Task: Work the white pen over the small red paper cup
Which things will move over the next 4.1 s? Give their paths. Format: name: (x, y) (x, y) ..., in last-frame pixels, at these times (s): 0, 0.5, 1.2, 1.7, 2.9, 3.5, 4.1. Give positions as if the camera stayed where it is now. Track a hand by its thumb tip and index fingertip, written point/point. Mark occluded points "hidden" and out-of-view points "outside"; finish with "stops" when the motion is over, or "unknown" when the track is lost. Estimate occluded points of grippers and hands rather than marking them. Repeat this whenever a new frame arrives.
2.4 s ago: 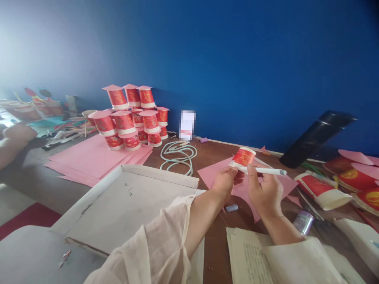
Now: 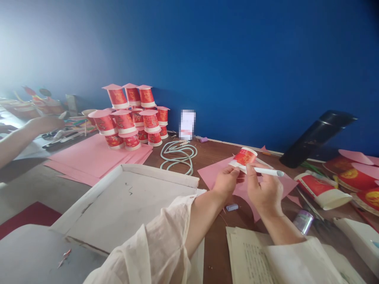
left hand: (242, 166)/(244, 170) (234, 165)/(237, 165) stops

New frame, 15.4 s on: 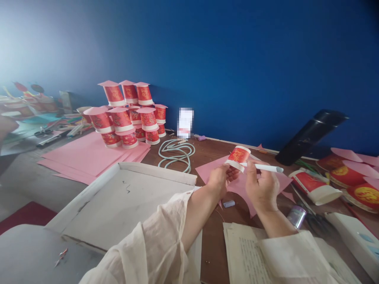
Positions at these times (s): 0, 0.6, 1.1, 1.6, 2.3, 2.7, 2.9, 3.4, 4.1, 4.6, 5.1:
small red and white paper cup: (239, 157) (238, 157) (238, 158) (237, 157) (239, 157) (238, 168) (242, 165) (242, 159) stops
left hand: (229, 163)/(234, 164) (228, 163)/(233, 164) (228, 163)/(233, 164) (229, 163)/(232, 164) (228, 163)/(234, 163) (233, 162)/(236, 165) (237, 163)/(238, 165) (235, 162)/(237, 161) (239, 161)/(240, 163) (236, 162)/(240, 163) (240, 163)/(241, 163)

